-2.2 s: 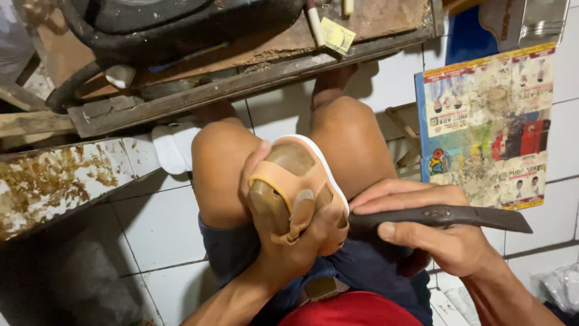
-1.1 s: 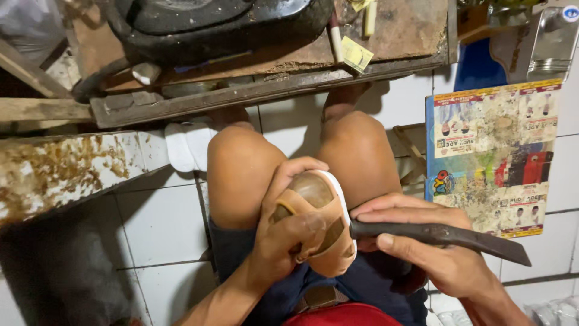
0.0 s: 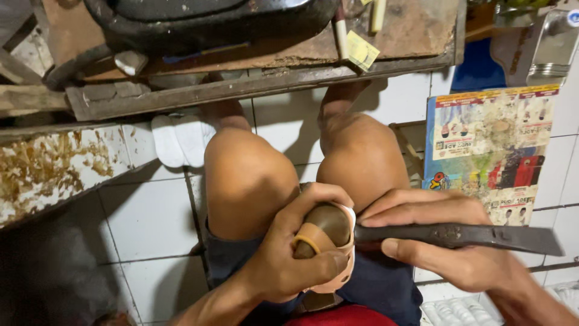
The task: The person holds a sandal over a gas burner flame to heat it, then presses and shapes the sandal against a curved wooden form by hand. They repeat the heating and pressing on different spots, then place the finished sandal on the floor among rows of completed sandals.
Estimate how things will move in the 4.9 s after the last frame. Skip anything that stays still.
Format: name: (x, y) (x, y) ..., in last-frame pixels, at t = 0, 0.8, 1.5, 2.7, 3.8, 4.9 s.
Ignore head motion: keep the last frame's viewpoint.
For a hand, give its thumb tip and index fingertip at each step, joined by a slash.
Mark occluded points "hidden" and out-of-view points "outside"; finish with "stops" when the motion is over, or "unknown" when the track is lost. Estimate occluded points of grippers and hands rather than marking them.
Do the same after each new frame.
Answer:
tan sandal with white sole on a last: (326, 245) (398, 252) (390, 291) (405, 196) (343, 272) (348, 270)
dark metal cobbler's hammer: (448, 238) (443, 200) (446, 195) stops
left hand: (342, 259)/(345, 208) (435, 317)/(400, 198) outside/(421, 256) (418, 212)/(436, 164) (342, 317)/(288, 184) outside/(314, 201)
right hand: (390, 247)/(368, 229) (425, 169)/(445, 150) outside/(384, 220) (408, 195)/(425, 138) (416, 282)/(362, 217) (379, 278)/(369, 254)

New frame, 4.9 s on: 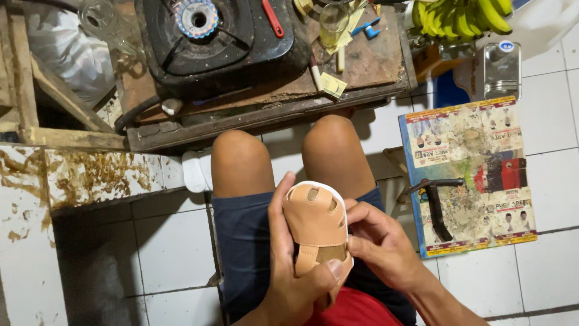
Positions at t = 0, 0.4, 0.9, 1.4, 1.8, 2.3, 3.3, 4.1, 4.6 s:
tan sandal with white sole on a last: (318, 231) (316, 237) (338, 252) (338, 250) (335, 260) (337, 267) (388, 222) (499, 195) (491, 123)
left hand: (333, 263)/(289, 179) (320, 251)/(296, 189) (355, 271)/(324, 218) (349, 251)/(323, 225) (343, 272)/(316, 227) (330, 275)/(306, 238) (337, 268)/(320, 196) (335, 237)/(339, 212) (392, 172)/(391, 155)
right hand: (347, 243)/(340, 227) (360, 224)/(338, 213) (347, 304)/(350, 217) (344, 296)/(347, 216) (355, 301)/(357, 224) (350, 312)/(361, 224) (402, 252)/(402, 204) (502, 201)/(530, 197) (490, 161)/(464, 136)

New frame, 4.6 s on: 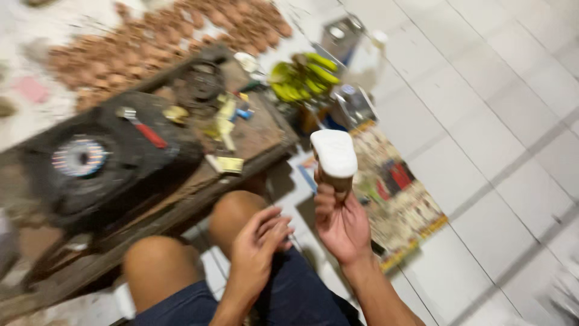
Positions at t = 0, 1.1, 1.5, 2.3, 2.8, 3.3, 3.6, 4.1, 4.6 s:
tan sandal with white sole on a last: (335, 158) (279, 243) outside hidden outside outside outside hidden hidden
tan sandal upper on a last: hidden hidden hidden hidden (170, 320) (183, 307) (217, 258) (194, 161) (192, 164)
left hand: (280, 225)/(281, 209) (282, 267)/(275, 236) outside/(207, 324) unknown
right hand: (348, 185)/(321, 175) (288, 245)/(276, 221) (259, 316)/(226, 300) unknown

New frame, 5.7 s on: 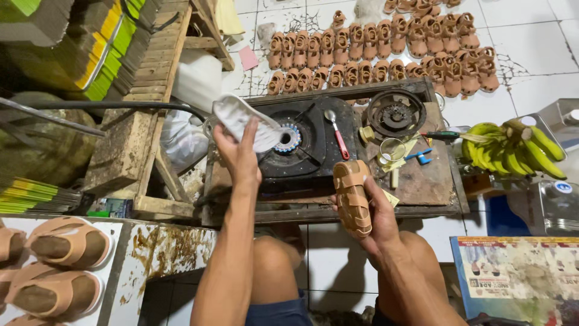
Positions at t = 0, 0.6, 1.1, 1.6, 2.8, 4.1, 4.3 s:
tan sandal upper on a last: (353, 197) (352, 198) (287, 127) (279, 133) (378, 234) (344, 298) (345, 313)
white rubber sole: (247, 124) (268, 127) (216, 144) (213, 145) (251, 165) (321, 268) (322, 278)
left hand: (258, 116)/(223, 113) (284, 141)/(249, 107) (220, 137)/(217, 132) (220, 149)/(219, 141) (238, 148)/(240, 140) (302, 277)/(320, 248) (301, 291)/(323, 260)
right hand: (372, 179)/(347, 177) (367, 179)/(349, 177) (283, 117)/(290, 112) (269, 133)/(277, 116) (398, 215)/(363, 208) (328, 323)/(360, 271) outside/(363, 287)

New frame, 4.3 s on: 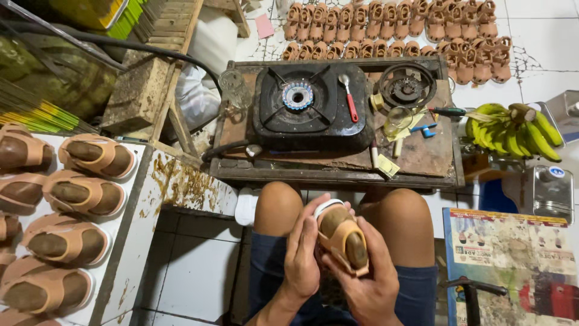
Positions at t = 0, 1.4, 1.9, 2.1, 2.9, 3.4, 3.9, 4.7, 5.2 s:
tan sandal upper on a last: (344, 240) (338, 275) (339, 282) (348, 285) outside outside outside (331, 308) (358, 220)
white rubber sole: (327, 210) (318, 244) (318, 254) (325, 258) outside (350, 306) (348, 311) (353, 286) (358, 234)
left hand: (307, 217)/(329, 197) (294, 257)/(320, 234) (297, 273)/(319, 245) (296, 272)/(314, 241) outside/(374, 317) (328, 313)/(348, 319) (322, 320)/(343, 325) (325, 288)/(330, 265) (364, 246)/(354, 196)
right hand: (325, 259)/(363, 219) (317, 292)/(354, 250) (325, 301)/(354, 255) (328, 299)/(362, 259) outside/(390, 324) outside/(370, 313) outside/(368, 318) outside/(353, 287) (360, 270)/(382, 236)

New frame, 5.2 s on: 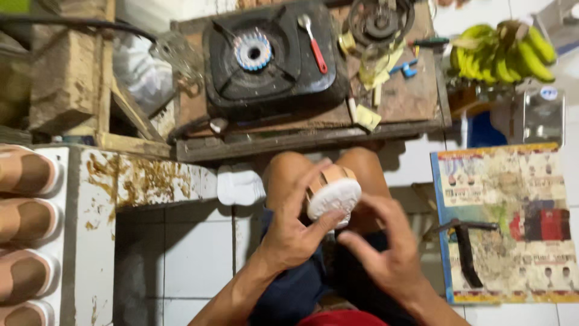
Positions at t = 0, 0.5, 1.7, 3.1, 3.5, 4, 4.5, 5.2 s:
dark metal cobbler's hammer: (465, 246) (465, 246) (465, 246) (459, 230) (407, 225) (422, 259) (428, 276) (464, 270)
tan sandal upper on a last: (332, 186) (335, 177) (329, 272) (337, 251) (332, 244) (335, 246) (337, 245) (352, 284)
white rubber sole: (334, 202) (330, 192) (342, 244) (357, 244) (351, 238) (354, 242) (357, 240) (378, 250)
left hand: (342, 214)/(324, 160) (352, 197)/(339, 160) (329, 276)/(333, 230) (331, 243)/(338, 207) (329, 231)/(339, 207) (323, 230)/(337, 208) (322, 224)/(335, 201) (347, 264)/(360, 237)
right hand: (344, 236)/(362, 197) (351, 202)/(354, 176) (360, 268)/(351, 230) (437, 215)/(420, 197) (374, 229)/(361, 217) (388, 271)/(371, 256) (396, 282)/(377, 266) (446, 255)/(406, 240)

